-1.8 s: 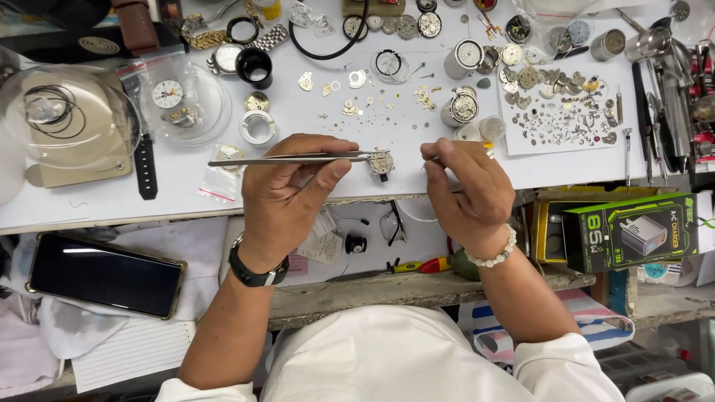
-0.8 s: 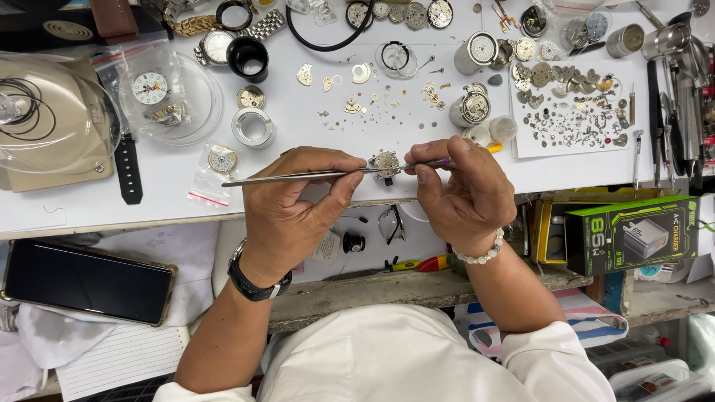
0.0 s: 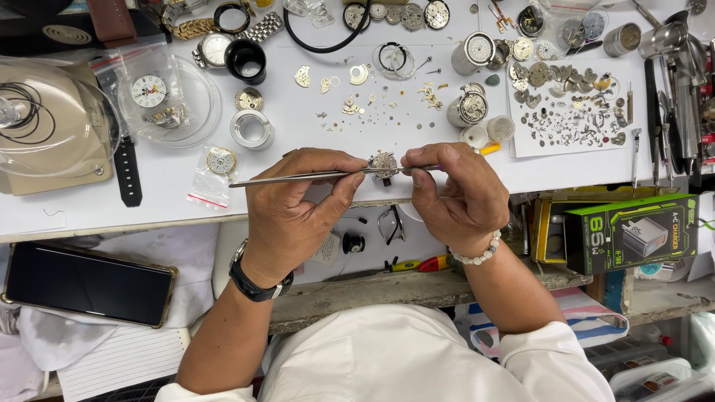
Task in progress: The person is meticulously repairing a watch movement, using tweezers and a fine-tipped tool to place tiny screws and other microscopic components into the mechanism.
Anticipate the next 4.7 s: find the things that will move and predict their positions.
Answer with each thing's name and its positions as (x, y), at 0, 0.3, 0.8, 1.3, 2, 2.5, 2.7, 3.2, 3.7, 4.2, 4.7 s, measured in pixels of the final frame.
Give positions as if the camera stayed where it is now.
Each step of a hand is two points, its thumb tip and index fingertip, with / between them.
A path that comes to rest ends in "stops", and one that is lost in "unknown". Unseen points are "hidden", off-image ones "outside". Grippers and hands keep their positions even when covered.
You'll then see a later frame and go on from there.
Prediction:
small screwdriver with purple cap: (422, 168) (422, 168) (421, 169) (420, 169) (416, 170) (411, 172) (410, 172) (408, 167) (408, 167) (399, 170) (396, 168)
right hand: (419, 170)/(446, 156) (423, 172)/(457, 152) (422, 174)/(455, 153) (420, 175)/(450, 154) (413, 173)/(441, 159) (422, 171)/(431, 161) (416, 166)/(429, 158) (422, 159)/(425, 148) (418, 164)/(418, 148) (411, 163)/(415, 155) (403, 166)/(407, 161)

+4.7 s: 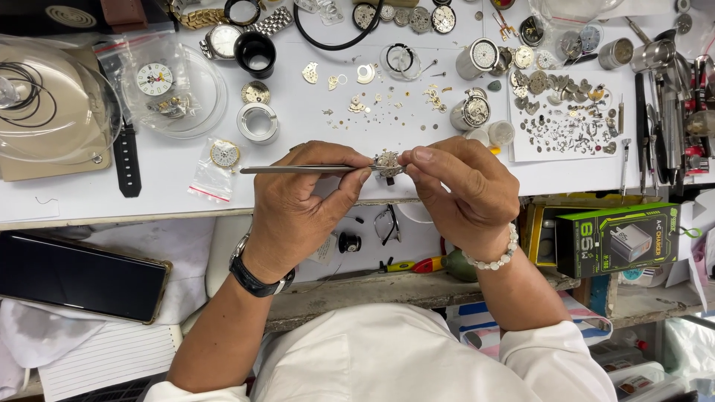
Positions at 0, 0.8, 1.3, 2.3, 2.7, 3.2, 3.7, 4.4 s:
steel tweezers: (311, 170) (305, 164) (399, 147) (384, 153) stops
small screwdriver with purple cap: (407, 165) (488, 166) (461, 190) (502, 167) stops
left hand: (364, 169)/(361, 163) (324, 173)/(337, 185) (383, 174)/(365, 171) (369, 185)/(364, 162) (368, 186)/(363, 163) (369, 184)/(363, 165) (370, 184)/(360, 167) (371, 180)/(371, 163)
right hand: (411, 164)/(418, 158) (477, 170)/(505, 155) (459, 190)/(464, 177) (403, 174)/(405, 172) (402, 170)/(405, 172) (402, 172)/(407, 173) (403, 171)/(408, 172) (407, 170)/(410, 168)

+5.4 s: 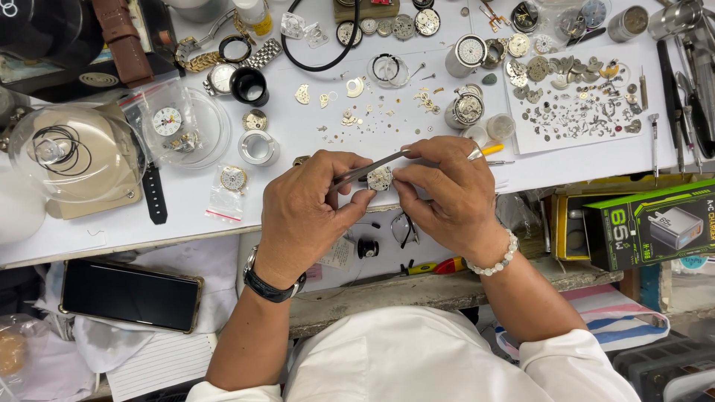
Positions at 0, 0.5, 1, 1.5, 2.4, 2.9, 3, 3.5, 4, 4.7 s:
steel tweezers: (371, 166) (348, 241) (460, 289) (478, 273) (483, 195) (415, 173) (414, 173) (415, 171) (414, 172) (451, 272)
watch movement in small holder: (380, 178) (377, 177) (377, 177) (377, 177) (375, 174) (350, 172) (350, 172) (351, 172) (353, 171) (358, 163)
left hand: (368, 189)/(362, 170) (386, 232)/(349, 224) (402, 306)/(390, 277) (394, 291)/(374, 285) (373, 194)/(357, 165) (349, 186)/(328, 169) (349, 186)/(326, 169) (348, 187)/(327, 170) (350, 183)/(325, 172) (414, 233)/(423, 232)
right hand: (399, 171)/(400, 172) (427, 238)/(438, 195) (432, 310)/(425, 284) (465, 284)/(451, 281) (457, 179)/(472, 156) (387, 159)/(390, 150) (387, 159)/(392, 148) (388, 158)/(393, 147) (388, 156)/(391, 149) (428, 233)/(435, 241)

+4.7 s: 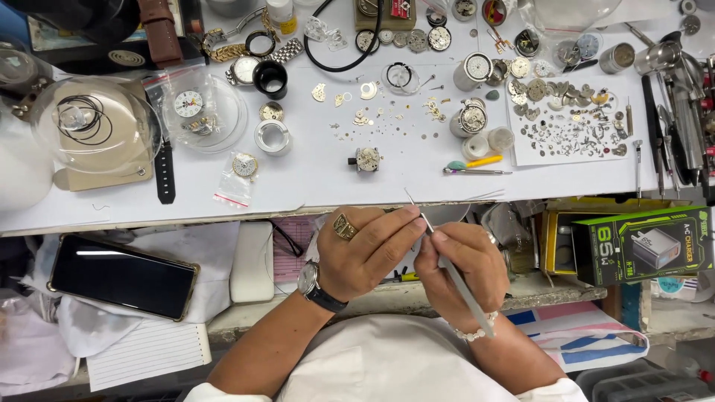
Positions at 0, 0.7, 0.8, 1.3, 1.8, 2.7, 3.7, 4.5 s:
steel tweezers: (449, 266) (349, 253) (349, 249) (349, 247) (348, 246) (331, 246) (345, 240) (348, 237)
green rubber air blower: (479, 267) (479, 267) (479, 267) (479, 267) (479, 267) (547, 257) (471, 273) (449, 244)
left hand: (416, 227)/(425, 225) (377, 219)/(378, 217) (374, 220)/(377, 216) (371, 212)/(374, 210) (374, 207)/(371, 213) (385, 241)/(368, 234) (377, 205)/(370, 205) (376, 204)/(375, 206)
right hand: (429, 229)/(435, 237) (500, 178)/(496, 176) (493, 183)/(484, 181) (486, 174)/(483, 170) (470, 184)/(465, 176) (664, 286)/(574, 234) (447, 270)/(458, 261) (496, 166)/(494, 163)

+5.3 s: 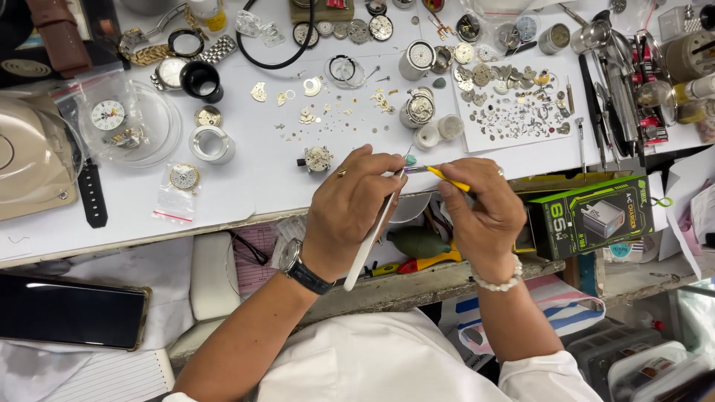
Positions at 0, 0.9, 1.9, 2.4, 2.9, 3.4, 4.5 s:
steel tweezers: (377, 223) (389, 220) (309, 253) stops
yellow-handled oiler: (449, 179) (466, 172) (454, 144) (454, 145) (389, 195) (373, 196) (373, 195)
left hand: (404, 178)/(396, 184) (409, 181)/(405, 182) (334, 209)/(332, 211) stops
right hand: (441, 182)/(443, 168) (465, 171)/(464, 158) (450, 143)/(451, 131) (448, 143)/(450, 131) (383, 196)/(382, 188) (368, 196)/(363, 189) (367, 194)/(359, 189)

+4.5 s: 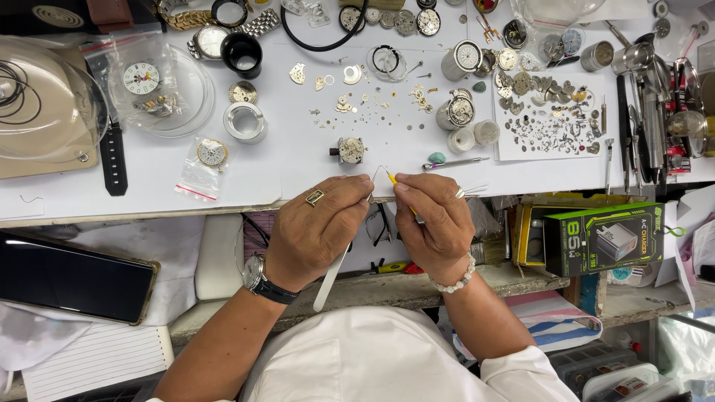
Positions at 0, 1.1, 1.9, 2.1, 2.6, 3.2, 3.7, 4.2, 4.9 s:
steel tweezers: (343, 242) (343, 242) (361, 270) (367, 281) (385, 281) (444, 248) (454, 211) (443, 200) (426, 211)
yellow-handled oiler: (403, 193) (403, 193) (474, 182) (476, 180) (443, 174) stops
left hand: (367, 203)/(368, 205) (369, 201)/(371, 203) (380, 231)/(378, 230) (380, 239)/(379, 238) (388, 239)/(390, 238) (394, 230)/(406, 228) (366, 169)/(330, 136) (356, 161)/(327, 143) (356, 161)/(332, 136)
right hand: (400, 192)/(394, 186) (400, 193)/(396, 185) (471, 184)/(478, 187) (469, 182)/(479, 186) (392, 288)/(404, 285) (421, 229)/(431, 221) (435, 199)/(436, 185) (420, 187)/(423, 180) (413, 198)/(413, 191)

